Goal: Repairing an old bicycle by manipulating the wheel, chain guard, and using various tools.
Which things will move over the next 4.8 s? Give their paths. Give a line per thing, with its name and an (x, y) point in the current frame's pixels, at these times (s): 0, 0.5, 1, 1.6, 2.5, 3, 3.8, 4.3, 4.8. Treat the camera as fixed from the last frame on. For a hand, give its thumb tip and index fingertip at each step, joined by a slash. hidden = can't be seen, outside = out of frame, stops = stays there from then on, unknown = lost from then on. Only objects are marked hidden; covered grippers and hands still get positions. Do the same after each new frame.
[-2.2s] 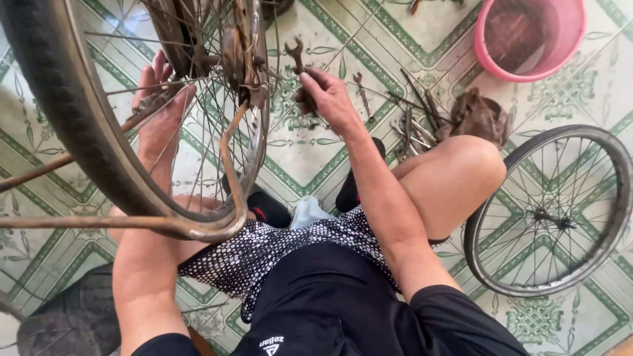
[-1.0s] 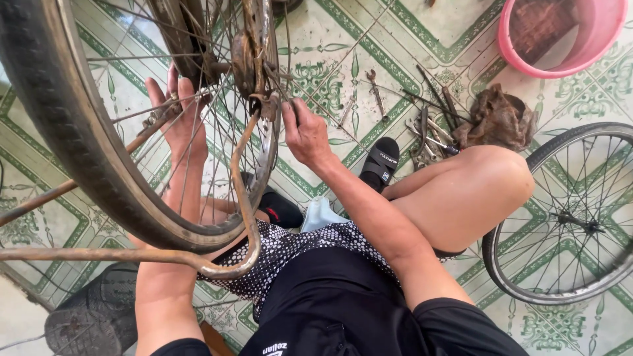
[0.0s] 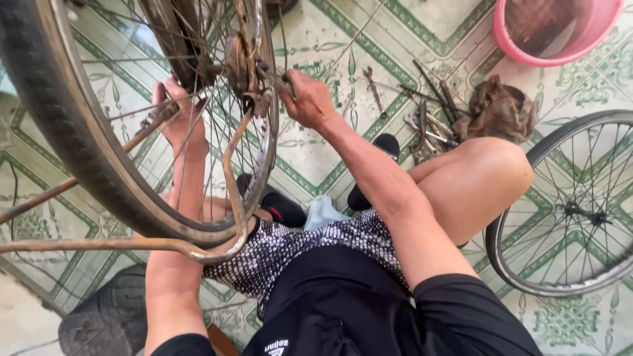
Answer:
metal open-end wrench: (284, 86) (288, 75) (288, 78) (305, 98) (290, 93) (293, 96) (290, 85) (329, 80) (307, 97)
left hand: (173, 84)/(180, 79) (177, 79)/(186, 82) (179, 83)/(187, 86) (175, 84)/(142, 83) (209, 94)/(174, 79) (206, 97)/(182, 80) (212, 101)/(189, 85) (206, 97)/(177, 78) (206, 96)/(187, 75)
right hand: (282, 90)/(288, 87) (295, 61)/(285, 39) (295, 61)/(299, 47) (310, 109)/(310, 99) (297, 112)/(298, 99) (297, 118)/(300, 99) (291, 87)/(291, 74) (325, 94)/(325, 83) (305, 108)/(307, 101)

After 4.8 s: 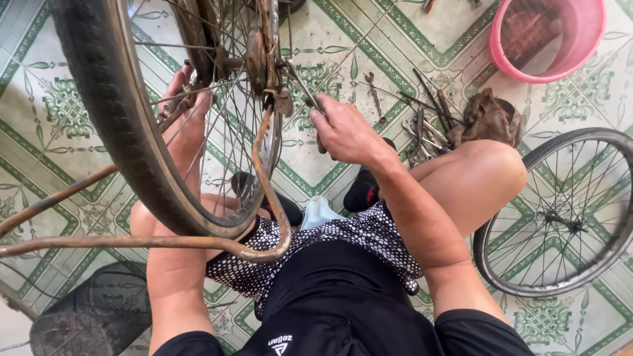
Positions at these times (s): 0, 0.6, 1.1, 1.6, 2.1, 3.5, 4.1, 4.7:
metal open-end wrench: (313, 101) (301, 99) (299, 97) (293, 89) (321, 95) (299, 82) (328, 96) (306, 108)
left hand: (207, 93)/(186, 69) (200, 91)/(178, 72) (210, 94)/(198, 71) (211, 94)/(194, 70) (210, 94)/(187, 71) (198, 95)/(178, 76) (210, 88)/(186, 68) (213, 82)/(213, 76)
right hand: (311, 112)/(311, 105) (304, 118)/(309, 104) (300, 115)/(302, 105) (296, 91)/(296, 88) (314, 113)/(314, 104) (297, 97)/(296, 74) (321, 103)/(324, 93) (302, 116)/(302, 103)

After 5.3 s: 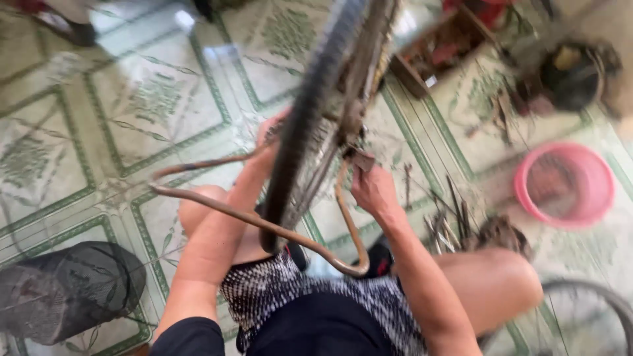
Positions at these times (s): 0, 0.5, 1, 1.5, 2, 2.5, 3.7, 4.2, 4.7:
metal open-end wrench: (360, 162) (349, 149) (371, 173) (363, 169) (358, 167) (347, 154) (362, 162) (356, 157) (361, 164)
left hand: (294, 120)/(297, 108) (287, 134)/(278, 112) (288, 135)/(281, 115) (292, 130)/(290, 122) (288, 131)/(280, 115) (288, 136)/(281, 116) (291, 130)/(286, 111) stops
right hand: (355, 164)/(354, 157) (340, 158)/(353, 149) (362, 178)/(367, 174) (360, 177)/(361, 163) (355, 174)/(358, 162) (348, 151)/(353, 150) (361, 169)/(362, 160) (355, 160)/(360, 155) (358, 164)/(362, 161)

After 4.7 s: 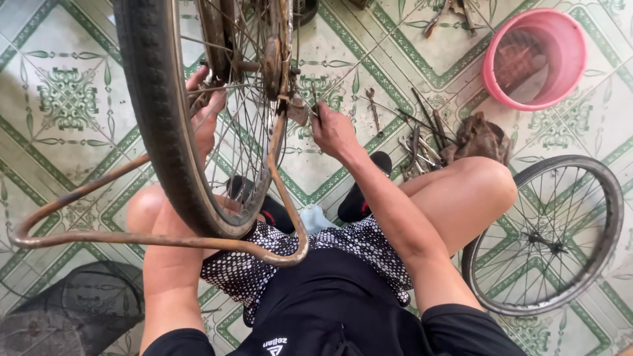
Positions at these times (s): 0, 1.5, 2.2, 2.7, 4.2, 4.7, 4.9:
metal open-end wrench: (316, 112) (302, 107) (320, 117) (310, 112) (313, 115) (310, 113) (305, 104)
left hand: (222, 93)/(204, 68) (226, 101)/(213, 78) (222, 99)/(206, 76) (228, 97)/(208, 74) stops
right hand: (313, 113)/(317, 109) (297, 109)/(306, 107) (315, 123)/(316, 112) (314, 116)/(315, 111) (304, 116)/(306, 103) (317, 123)/(311, 93) (298, 110)/(307, 81)

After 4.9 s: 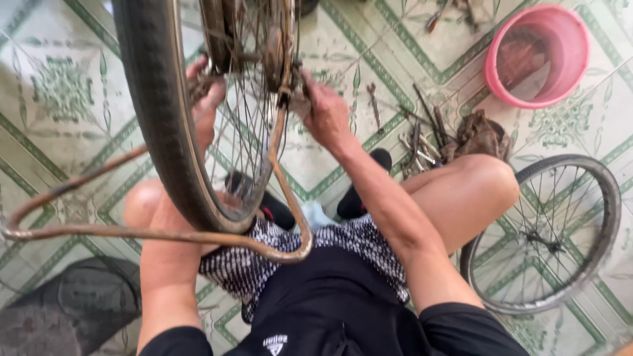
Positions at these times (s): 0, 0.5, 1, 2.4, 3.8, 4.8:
metal open-end wrench: (303, 87) (314, 90) (321, 97) (325, 87) (316, 90) (322, 95)
left hand: (220, 78)/(201, 55) (220, 77)/(200, 54) (220, 71)/(200, 47) (222, 87)/(214, 78) (214, 83)/(200, 66) (219, 70)/(206, 52)
right hand: (295, 94)/(305, 62) (314, 89)/(313, 77) (317, 98)/(314, 96) (323, 92)/(322, 83) (319, 96)/(316, 82) (319, 97)/(316, 78)

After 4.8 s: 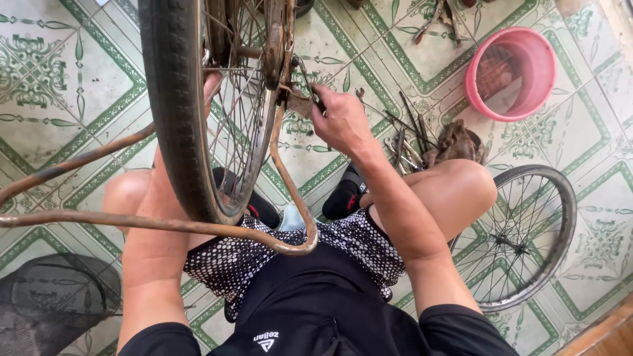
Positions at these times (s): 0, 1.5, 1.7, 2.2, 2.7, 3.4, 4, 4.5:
metal open-end wrench: (316, 100) (320, 104) (323, 111) (318, 98) (318, 96) (311, 75) (321, 101) (318, 93)
left hand: (214, 68)/(202, 50) (215, 72)/(202, 50) (210, 68)/(207, 58) (210, 60)/(216, 71) (207, 60)/(213, 68) (198, 70)/(190, 63) (218, 71)/(208, 53) (219, 75)/(213, 62)
right hand: (314, 102)/(311, 83) (314, 105)/(315, 97) (319, 110)/(317, 100) (313, 100)/(314, 82) (310, 104)/(312, 93) (308, 78)/(307, 61) (315, 97)/(313, 85) (320, 85)/(319, 93)

